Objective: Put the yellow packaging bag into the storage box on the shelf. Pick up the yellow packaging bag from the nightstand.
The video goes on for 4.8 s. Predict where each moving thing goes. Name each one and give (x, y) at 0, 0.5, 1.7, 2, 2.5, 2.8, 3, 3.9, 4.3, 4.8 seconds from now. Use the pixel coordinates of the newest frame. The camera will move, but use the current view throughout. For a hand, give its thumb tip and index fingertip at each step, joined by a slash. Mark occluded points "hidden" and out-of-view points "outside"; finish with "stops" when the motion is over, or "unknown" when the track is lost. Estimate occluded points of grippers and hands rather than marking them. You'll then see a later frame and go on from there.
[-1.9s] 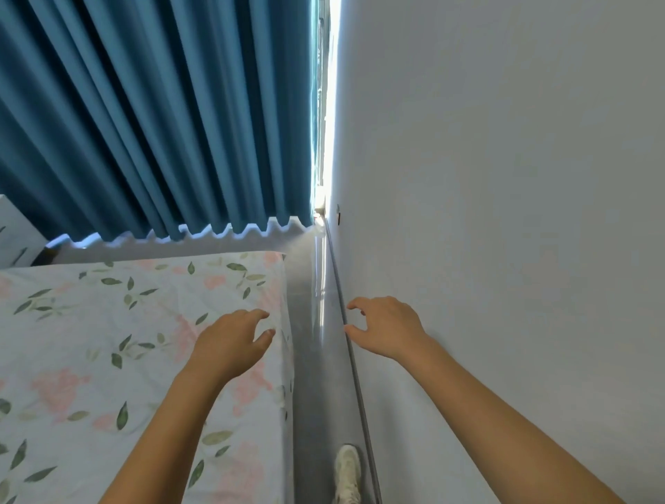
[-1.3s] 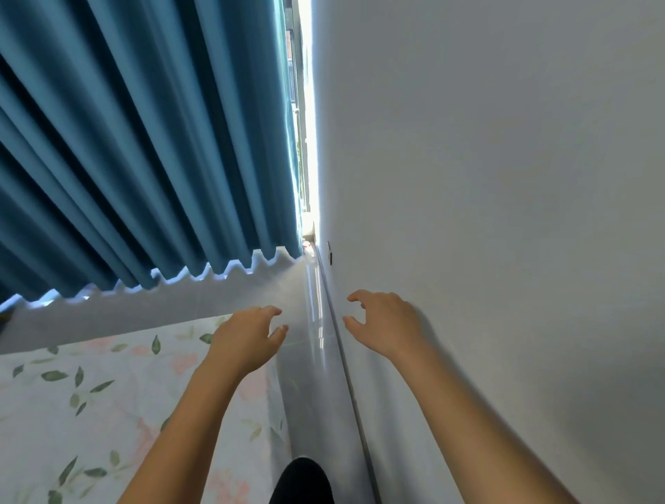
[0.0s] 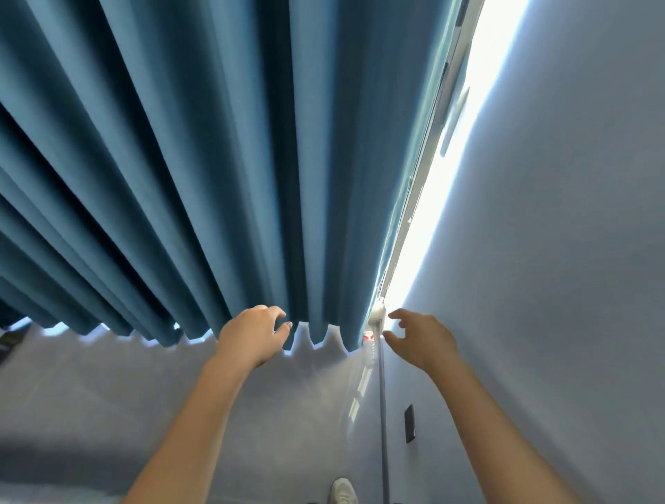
left hand: (286, 318)/(281, 309) (207, 265)/(204, 265) outside outside outside outside outside outside outside outside
right hand: (385, 330)/(389, 314) (279, 245)/(278, 235) outside outside outside outside outside outside outside outside

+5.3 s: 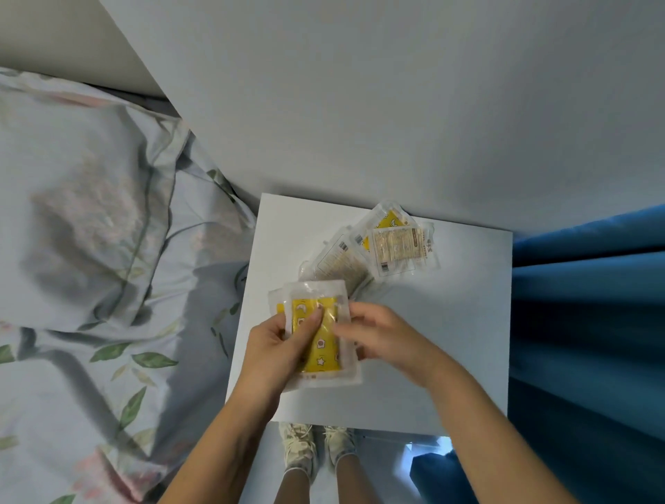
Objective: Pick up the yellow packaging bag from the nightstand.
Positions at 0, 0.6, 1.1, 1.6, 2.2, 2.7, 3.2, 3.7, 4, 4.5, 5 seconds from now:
yellow packaging bag: (319, 333) (311, 337) (301, 349) (317, 391) hidden hidden hidden hidden hidden hidden hidden
yellow packaging bag with printed back: (400, 245) (394, 266) (384, 270) (440, 338) hidden hidden hidden hidden hidden hidden hidden
left hand: (326, 313)/(327, 321) (311, 310)/(319, 311) (301, 323)/(309, 321) (334, 380)/(324, 356) unknown
right hand: (326, 329)/(315, 317) (384, 287)/(387, 267) (385, 277)/(379, 254) (424, 317)/(434, 294) unknown

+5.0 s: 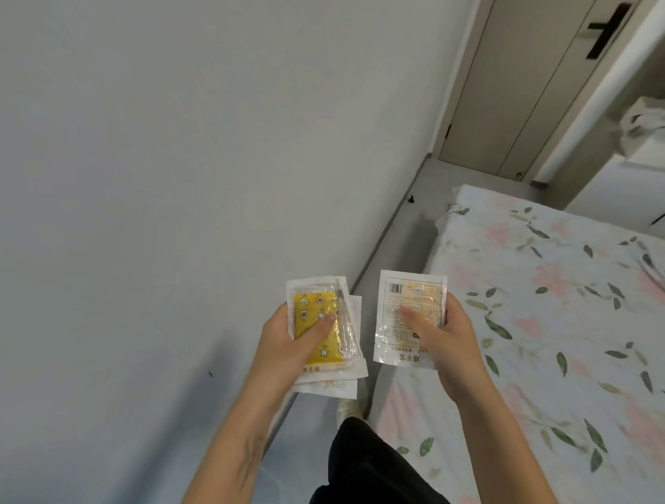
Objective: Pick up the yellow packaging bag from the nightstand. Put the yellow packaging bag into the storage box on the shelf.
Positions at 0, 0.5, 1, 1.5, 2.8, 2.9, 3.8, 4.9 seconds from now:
yellow packaging bag: (320, 327) (386, 165) (425, 114) (443, 79) (551, 21) (562, 17) outside hidden
yellow packaging bag with printed back: (410, 319) (455, 179) (478, 131) (487, 77) (581, 25) (589, 21) outside outside
left hand: (329, 314)/(324, 306) (394, 156)/(388, 159) (433, 106)/(427, 108) (449, 74)/(446, 74) (556, 19)/(557, 18) (567, 14)/(568, 14) outside outside
right hand: (403, 309)/(411, 291) (450, 176)/(455, 170) (475, 132)/(481, 127) (484, 79)/(489, 75) (580, 28)/(586, 27) (590, 24)/(595, 24) outside outside

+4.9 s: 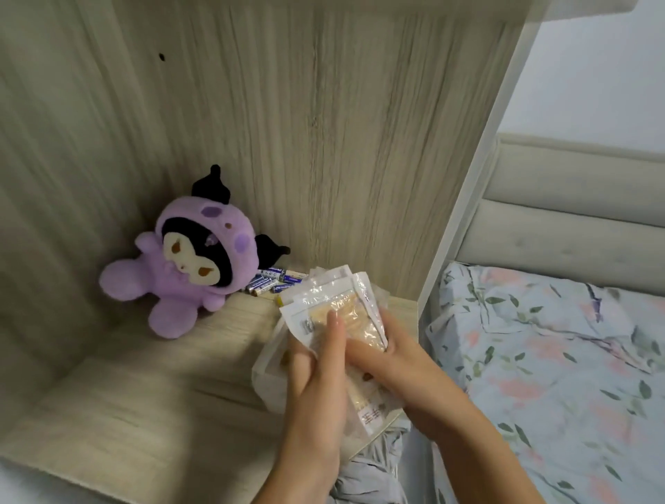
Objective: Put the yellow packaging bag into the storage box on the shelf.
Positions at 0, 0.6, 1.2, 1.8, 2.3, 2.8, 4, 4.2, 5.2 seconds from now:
yellow packaging bag with printed back: (341, 333) (346, 267) (334, 292) (332, 299) (338, 295) (342, 297) hidden hidden hidden
left hand: (342, 319)/(329, 305) (343, 319)/(342, 327) (342, 323)/(338, 331) (341, 323)/(335, 330) (344, 318)/(334, 324) (345, 318)/(329, 313) unknown
right hand: (331, 341)/(333, 308) (352, 269)/(354, 257) (338, 294)/(336, 265) (328, 308)/(335, 283) (333, 293)/(334, 269) (346, 265)/(347, 245) unknown

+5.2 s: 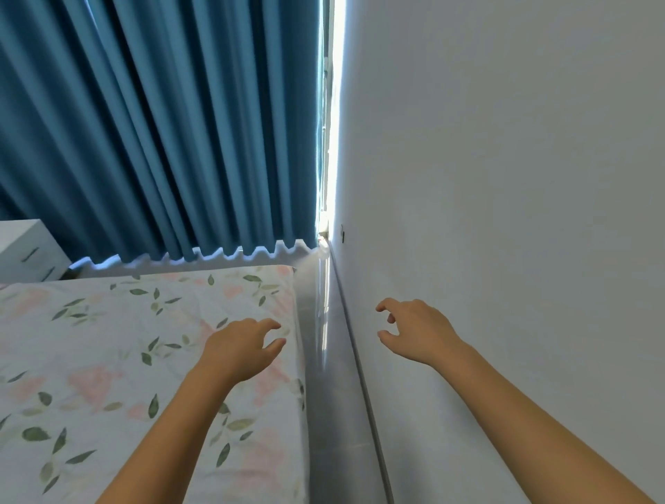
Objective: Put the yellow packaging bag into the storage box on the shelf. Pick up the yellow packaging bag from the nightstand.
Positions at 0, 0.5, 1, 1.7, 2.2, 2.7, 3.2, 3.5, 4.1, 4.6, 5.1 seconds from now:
left hand: (285, 332)/(280, 317) (306, 235)/(300, 228) (306, 189)/(303, 188) (270, 145)/(269, 146) (240, 133)/(238, 135) (166, 142)/(159, 145) (77, 149)/(69, 156) (27, 156)/(21, 161) outside outside outside
right hand: (378, 325)/(376, 302) (353, 225)/(352, 214) (340, 183)/(340, 178) (300, 140)/(298, 139) (268, 128)/(265, 126) (189, 128)/(184, 128) (96, 134)/(89, 135) (49, 147)/(44, 149) outside outside outside

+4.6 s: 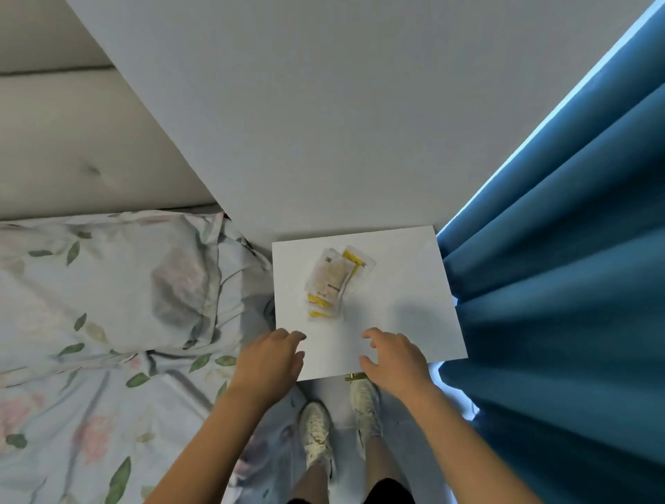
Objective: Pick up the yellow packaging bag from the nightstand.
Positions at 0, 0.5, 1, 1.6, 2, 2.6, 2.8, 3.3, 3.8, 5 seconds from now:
bunch of yellow packaging bags with barcode: (328, 276) (331, 272) (320, 272) (333, 311) (327, 308) (259, 310) (254, 308) (239, 335) (255, 328) (261, 328)
yellow packaging bag: (321, 313) (321, 313) (321, 313) hidden hidden (315, 297) (318, 295) (339, 283) (335, 282) (325, 281)
yellow packaging bag: (356, 261) (356, 261) (356, 261) (356, 261) (356, 261) (356, 261) (356, 261) (356, 261) (352, 264) (335, 261)
left hand: (302, 345)/(305, 326) (341, 278)/(305, 257) (322, 269)/(310, 262) (331, 298)/(325, 300) (324, 300)/(318, 301) (258, 300)/(257, 297) (253, 299)/(252, 293) (237, 323)/(235, 318) (251, 317)/(250, 311) (257, 317)/(255, 311)
right hand: (360, 352)/(362, 329) (371, 324)/(364, 309) (362, 321)/(356, 304) (350, 314)/(345, 301) (354, 321)/(349, 306) (311, 305)/(338, 274) (327, 294)/(329, 296) (339, 272)/(353, 292) (328, 269)/(358, 275) (315, 268)/(337, 266)

